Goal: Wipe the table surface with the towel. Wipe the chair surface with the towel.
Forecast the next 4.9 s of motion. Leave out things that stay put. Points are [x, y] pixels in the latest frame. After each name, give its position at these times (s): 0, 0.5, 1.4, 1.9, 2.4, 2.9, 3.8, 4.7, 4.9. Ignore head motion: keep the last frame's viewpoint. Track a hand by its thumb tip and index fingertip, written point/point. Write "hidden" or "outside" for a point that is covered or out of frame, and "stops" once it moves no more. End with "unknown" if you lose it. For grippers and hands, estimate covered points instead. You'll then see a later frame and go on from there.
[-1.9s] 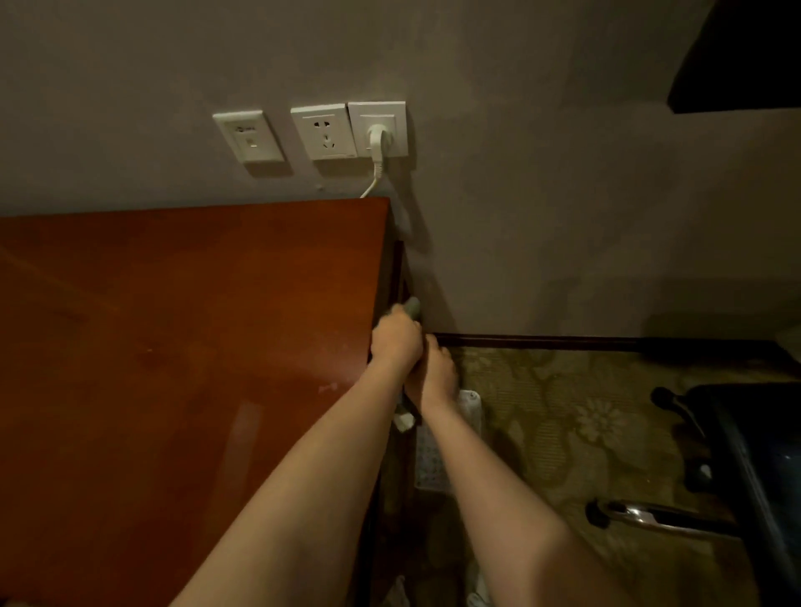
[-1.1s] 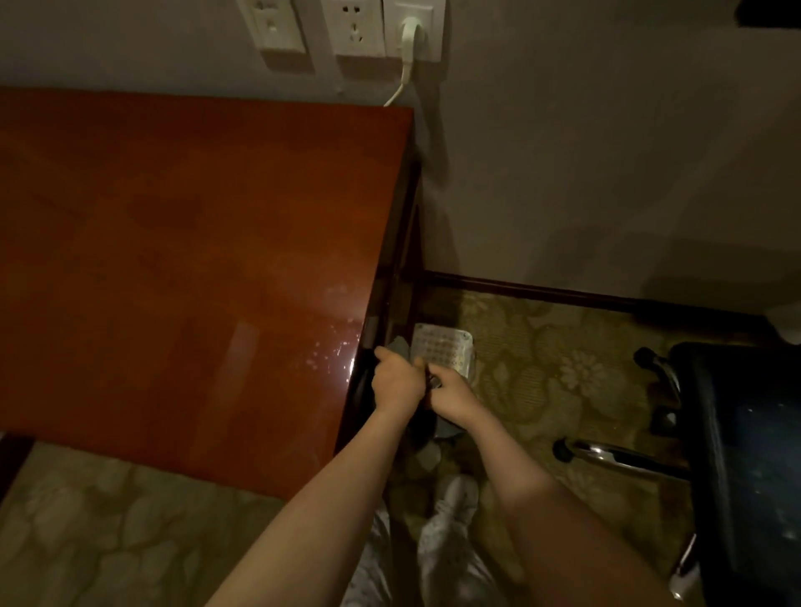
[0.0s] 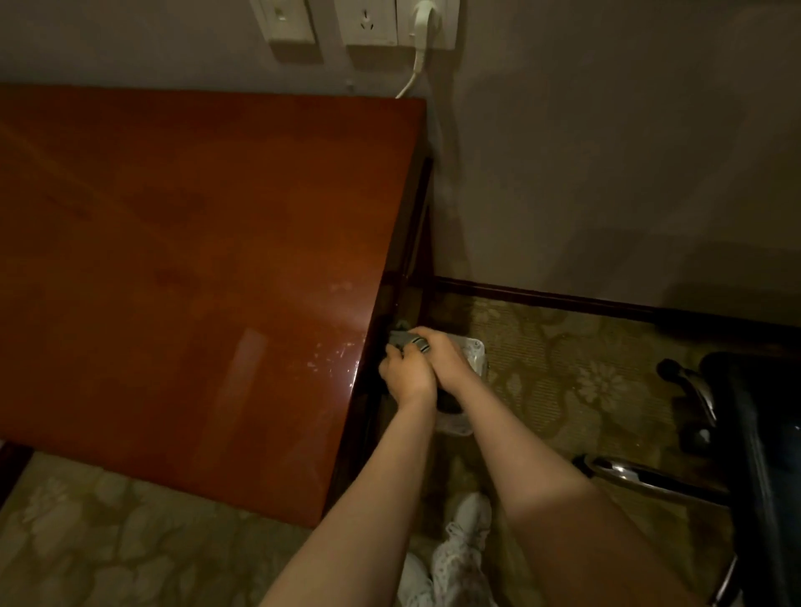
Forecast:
gray striped towel: [416, 348] [419, 271] [432, 264] [425, 280] [427, 270] [437, 256] [798, 501] outside hidden
left hand: [405, 345]/[393, 341] [419, 267]/[427, 278] [412, 263]/[434, 266] [399, 259]/[429, 269] [381, 259]/[409, 275] [391, 266]/[420, 280] [666, 371]/[599, 352] outside unknown
right hand: [409, 346]/[401, 335] [423, 274]/[426, 274] [427, 251]/[432, 242] [432, 278]/[438, 268] [436, 257]/[448, 239] [449, 242]/[464, 220] outside unknown

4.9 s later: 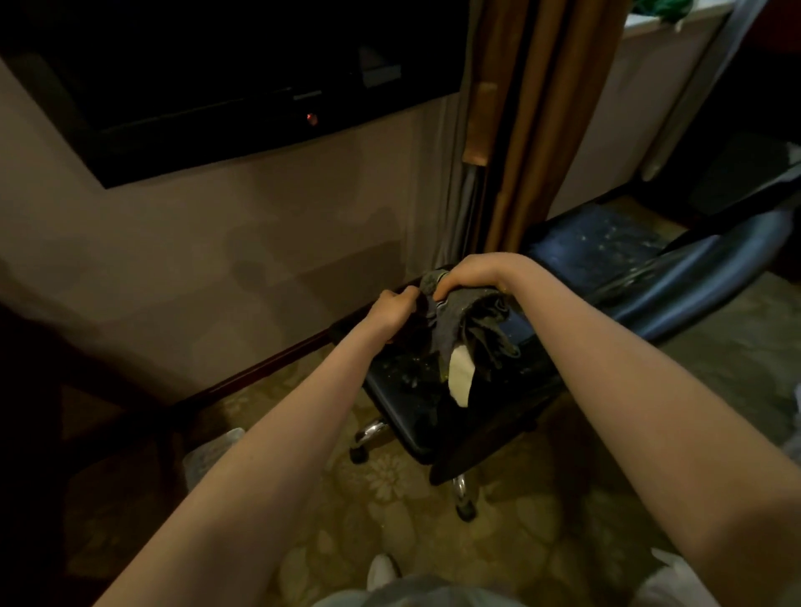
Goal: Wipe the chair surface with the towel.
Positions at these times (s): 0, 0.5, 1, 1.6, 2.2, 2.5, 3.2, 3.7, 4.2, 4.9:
gray striped towel: [461, 323] [531, 333] [593, 314] [643, 287] [646, 244] [655, 219] [639, 153] [669, 130] [670, 144] [583, 201]
black leather swivel chair: [513, 369] [513, 369] [505, 376] [522, 350] [531, 331] [537, 313] [576, 280] stops
left hand: [414, 286]/[412, 305] [517, 295]/[519, 290] [597, 289]/[563, 284] [633, 274]/[603, 272] [637, 244]/[626, 218] [650, 215]/[639, 191] [645, 128]/[622, 126] [673, 130]/[649, 115] [675, 141]/[648, 127] [561, 238]/[525, 177]
right hand: [432, 297]/[443, 295] [513, 303]/[513, 293] [639, 257]/[656, 222] [687, 226]/[681, 198] [680, 188]/[657, 174] [667, 169]/[641, 157] [650, 168]/[646, 102] [690, 125]/[672, 107] [694, 134]/[678, 118] [619, 179]/[618, 173]

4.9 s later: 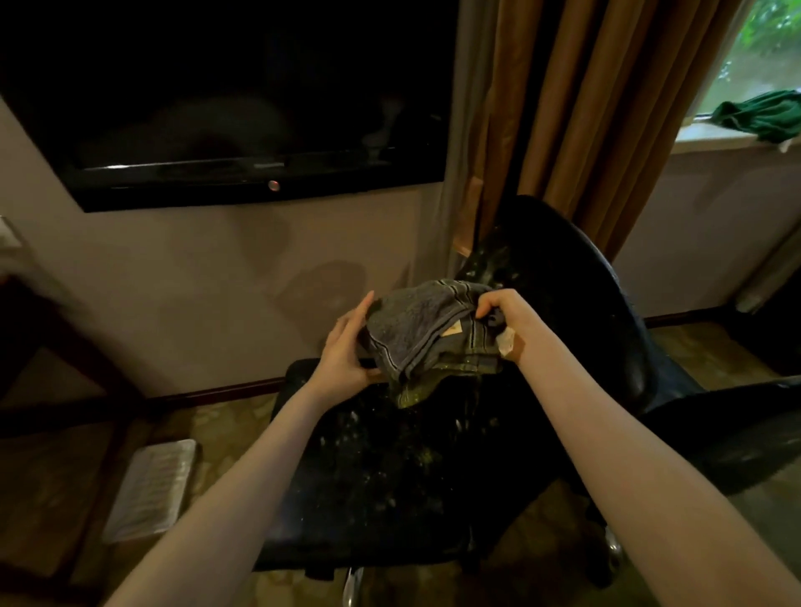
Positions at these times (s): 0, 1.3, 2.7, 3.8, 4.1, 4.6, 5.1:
gray striped towel: [429, 335] [364, 319] [432, 341] [553, 309] [571, 297] [561, 323] [572, 344]
black leather swivel chair: [488, 432] [488, 432] [488, 432] [488, 432] [476, 410] [470, 410] [466, 407]
left hand: [399, 370]/[375, 291] [330, 243]/[352, 250] [391, 319]/[386, 287] [567, 258]/[551, 234] [565, 261]/[536, 264] [605, 302]/[578, 271] [622, 324]/[586, 287]
right hand: [474, 322]/[474, 314] [375, 361]/[380, 344] [472, 285]/[467, 288] [600, 287]/[623, 315] [609, 285]/[606, 279] [625, 282]/[618, 275] [616, 281]/[605, 276]

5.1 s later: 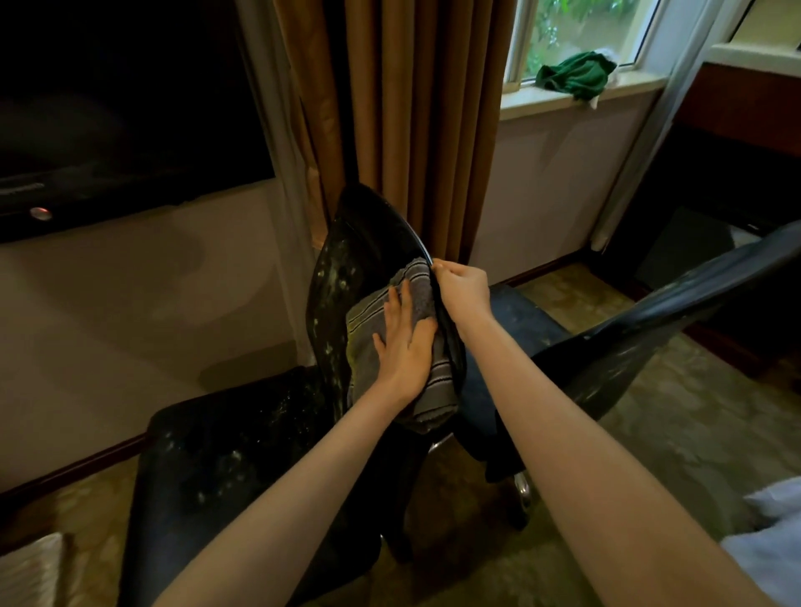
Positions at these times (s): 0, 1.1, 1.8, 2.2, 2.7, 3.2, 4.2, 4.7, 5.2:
gray striped towel: [396, 344] [367, 322] [372, 335] [380, 368] [393, 437] [415, 383] [395, 388] [369, 401] [364, 329]
black leather swivel chair: [338, 419] [352, 413] [348, 414] [336, 424] [333, 440] [343, 442] [341, 438] [339, 431] [323, 412]
left hand: [431, 315]/[404, 278] [357, 288]/[343, 286] [389, 291]/[383, 256] [410, 356]/[413, 311] [425, 428]/[427, 375] [453, 354]/[428, 307] [430, 368]/[412, 325] [357, 356]/[351, 345] [392, 283]/[382, 258]
right hand: [433, 265]/[426, 260] [443, 263]/[425, 263] [438, 264]/[422, 268] [438, 270]/[423, 272] [440, 265]/[429, 251] [446, 311]/[442, 281] [444, 311]/[439, 277] [450, 309]/[434, 274] [401, 274]/[416, 229]

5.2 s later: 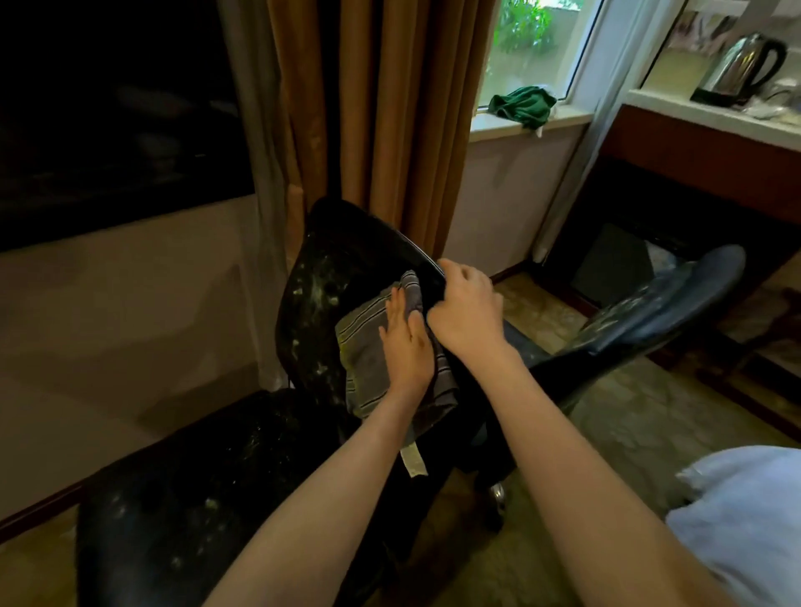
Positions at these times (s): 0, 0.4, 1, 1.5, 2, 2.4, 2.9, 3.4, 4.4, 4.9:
gray striped towel: [386, 357] [356, 326] [330, 331] [311, 269] [306, 303] [324, 247] [354, 241] [337, 238] [323, 251] [331, 286]
black leather swivel chair: [332, 444] [334, 402] [345, 380] [341, 347] [339, 339] [347, 343] [359, 347] [366, 353] [380, 350] [358, 362]
left hand: [414, 309]/[399, 284] [371, 282]/[359, 261] [316, 290]/[307, 286] [333, 234]/[313, 216] [287, 281]/[281, 283] [339, 204]/[336, 195] [390, 218]/[394, 206] [359, 209]/[351, 196] [315, 225]/[308, 227] unknown
right hand: [436, 302]/[445, 257] [387, 264]/[406, 224] [358, 264]/[367, 213] [338, 231]/[336, 219] [347, 234]/[343, 219] [361, 239]/[358, 198] [392, 251]/[412, 244] [394, 244]/[408, 245] [392, 238]/[398, 239] [320, 251]/[317, 238]

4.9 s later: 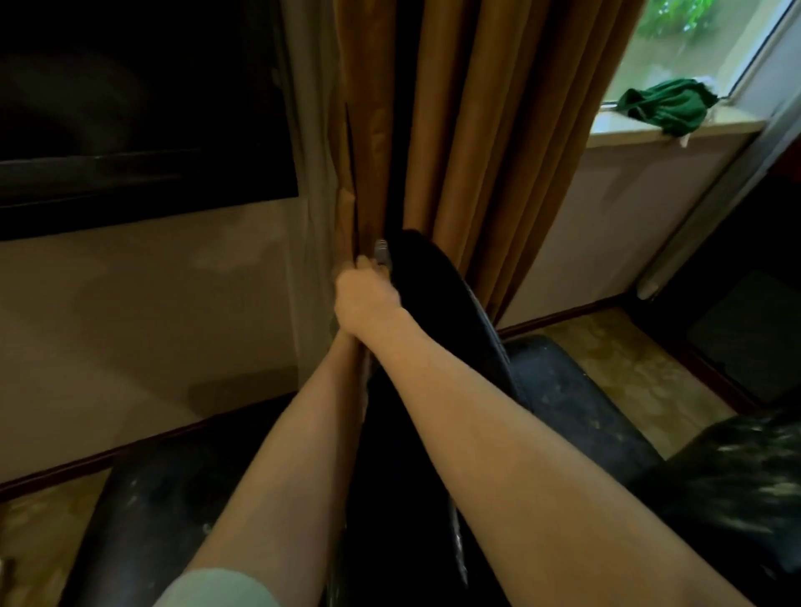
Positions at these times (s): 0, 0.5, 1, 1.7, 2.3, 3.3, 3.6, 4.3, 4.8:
gray striped towel: [364, 328] [364, 379] [349, 380] [364, 356] [360, 337] [319, 410] [287, 406] [324, 405] [318, 414]
black leather swivel chair: [369, 457] [381, 476] [375, 485] [343, 492] [352, 457] [341, 449] [332, 465] [342, 447] [343, 463]
right hand: [347, 293]/[349, 272] [390, 350]/[398, 324] [380, 354]/[380, 323] [401, 327]/[410, 284] [399, 329]/[411, 267] [374, 296]/[374, 245] [365, 293]/[364, 242] [361, 290]/[360, 236] [356, 290]/[356, 234]

